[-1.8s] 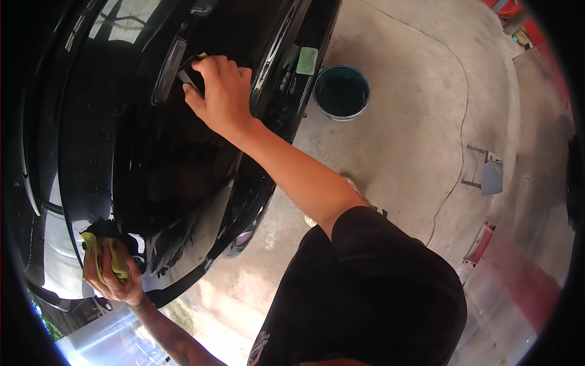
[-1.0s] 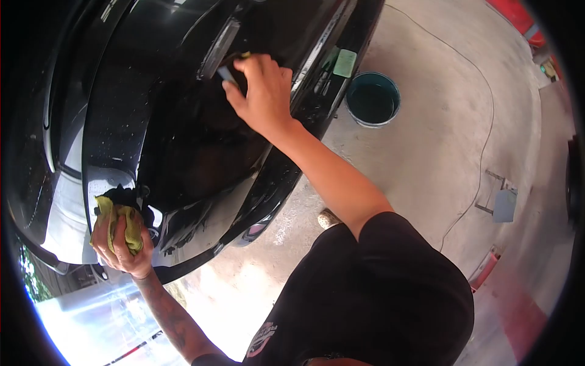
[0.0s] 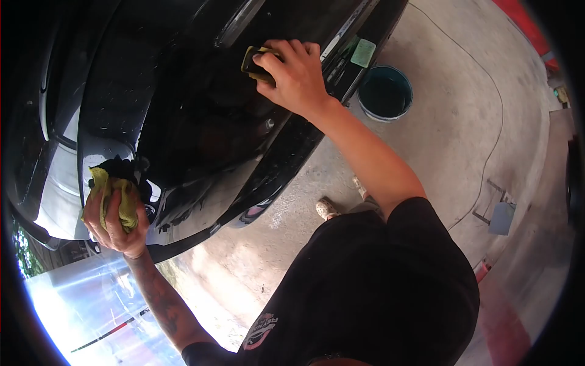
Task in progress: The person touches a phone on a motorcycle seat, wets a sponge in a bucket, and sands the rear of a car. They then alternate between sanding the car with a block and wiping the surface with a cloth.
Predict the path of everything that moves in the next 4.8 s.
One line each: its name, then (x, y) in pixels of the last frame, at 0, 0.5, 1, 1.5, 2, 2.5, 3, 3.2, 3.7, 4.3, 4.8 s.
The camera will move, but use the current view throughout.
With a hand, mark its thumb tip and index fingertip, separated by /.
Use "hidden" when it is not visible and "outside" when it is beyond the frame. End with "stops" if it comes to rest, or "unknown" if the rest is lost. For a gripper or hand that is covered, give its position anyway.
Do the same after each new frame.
yellow-green microfiber cloth: (114, 199) (112, 199) (113, 198) (114, 193) (131, 87) (112, 126) (112, 136) stops
dark sanding block wrapped in sandpaper: (263, 65) (250, 93) (257, 53) (241, 73) (226, 82) (225, 81) (221, 90) (227, 81) (221, 90) (223, 84) (220, 94)
left hand: (128, 193)/(115, 188) (128, 191)/(115, 187) (129, 193)/(115, 188) (126, 187)/(115, 177) (137, 95)/(136, 70) (126, 136)/(120, 114) (135, 140)/(121, 123) stops
right hand: (261, 83)/(258, 72) (251, 101)/(245, 89) (245, 63)/(253, 44) (235, 82)/(240, 61) (219, 99)/(219, 79) (219, 98)/(220, 79) (217, 100)/(220, 80) (218, 96)/(221, 76) (220, 104)/(218, 83) stops

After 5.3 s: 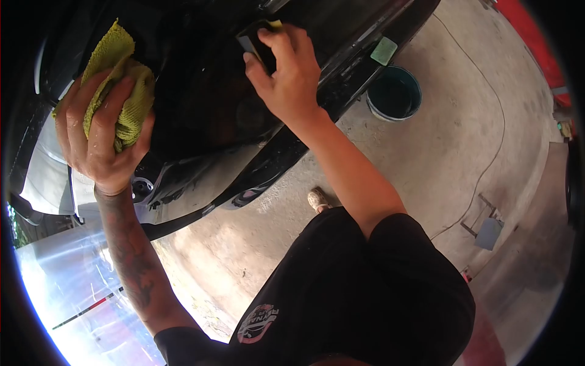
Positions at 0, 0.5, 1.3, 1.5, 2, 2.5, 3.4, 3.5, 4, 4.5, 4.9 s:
dark sanding block wrapped in sandpaper: (261, 48) (272, 58) (255, 54) (248, 69) (256, 52) (259, 51) (260, 62) (259, 61) (247, 59) (275, 46) (294, 37)
right hand: (246, 65)/(256, 43) (259, 80)/(240, 40) (248, 69)/(250, 40) (244, 78)/(242, 54) (245, 68)/(245, 43) (252, 60)/(255, 35) (261, 75)/(257, 48) (260, 74)/(256, 48) (245, 72)/(244, 46) (269, 57)/(280, 22) (281, 39)/(311, 9)

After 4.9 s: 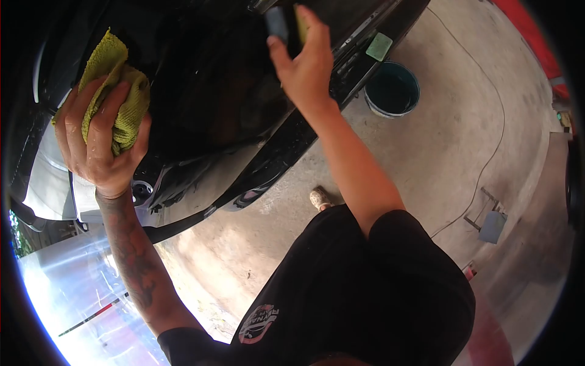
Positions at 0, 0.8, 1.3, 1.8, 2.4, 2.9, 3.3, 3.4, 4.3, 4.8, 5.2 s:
dark sanding block wrapped in sandpaper: (286, 37) (294, 33) (266, 50) (261, 50) (248, 71) (245, 65) (247, 66) (264, 46) (291, 32) (281, 37) (294, 38)
right hand: (273, 39)/(301, 8) (272, 39)/(305, 9) (254, 58)/(277, 24) (252, 65)/(260, 31) (249, 86)/(247, 53) (246, 81)/(244, 47) (248, 77)/(251, 41) (257, 63)/(268, 27) (277, 36)/(307, 10) (266, 47)/(296, 18) (271, 41)/(303, 16)

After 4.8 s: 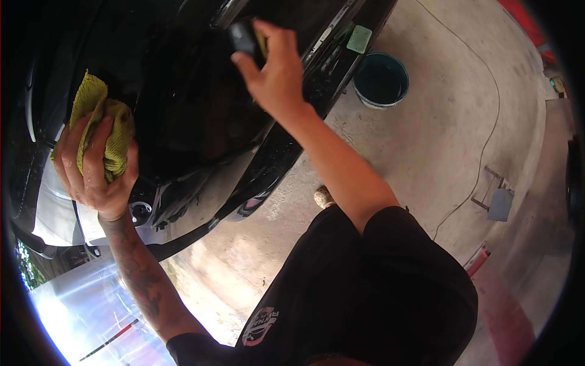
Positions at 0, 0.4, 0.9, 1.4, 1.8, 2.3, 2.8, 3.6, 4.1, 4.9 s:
dark sanding block wrapped in sandpaper: (250, 48) (262, 46) (250, 54) (263, 63) (259, 75) (236, 53) (260, 63) (243, 74) (248, 54) (239, 65)
right hand: (237, 59)/(260, 26) (241, 53)/(267, 22) (231, 63)/(256, 30) (268, 72)/(245, 57) (267, 81)/(239, 74) (247, 73)/(225, 55) (263, 73)/(246, 55) (233, 84)/(245, 51) (231, 63)/(250, 31) (235, 71)/(245, 38)

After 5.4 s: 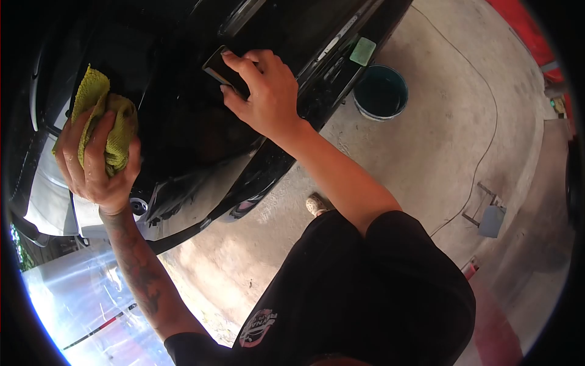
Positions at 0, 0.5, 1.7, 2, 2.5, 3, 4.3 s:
dark sanding block wrapped in sandpaper: (229, 74) (223, 97) (239, 69) (235, 78) (220, 92) (228, 79) (241, 70)
right hand: (228, 96)/(225, 64) (224, 109)/(215, 81) (232, 89)/(236, 56) (230, 97)/(232, 63) (219, 106)/(218, 74) (226, 96)/(226, 63) (239, 79)/(244, 47)

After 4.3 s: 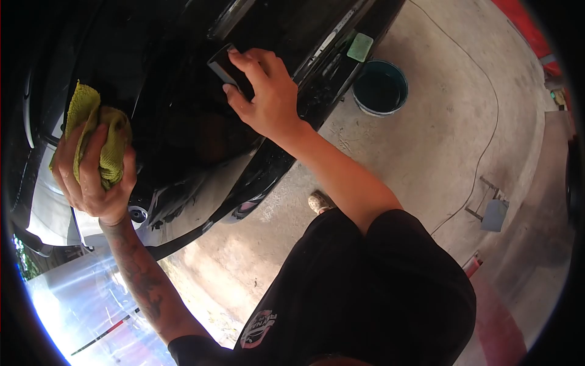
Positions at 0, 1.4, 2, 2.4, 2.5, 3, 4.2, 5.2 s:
yellow-green microfiber cloth: (98, 135) (97, 135) (97, 135) (98, 136) (98, 135) hidden (97, 135) (273, 207)
dark sanding block wrapped in sandpaper: (233, 74) (270, 46) (251, 51) (240, 63) (239, 64) (213, 99) (271, 44) (299, 159)
right hand: (232, 83)/(235, 51) (253, 49)/(280, 26) (239, 64)/(254, 31) (232, 76)/(239, 46) (229, 80)/(235, 50) (217, 107)/(208, 82) (257, 50)/(274, 20) (300, 132)/(276, 127)

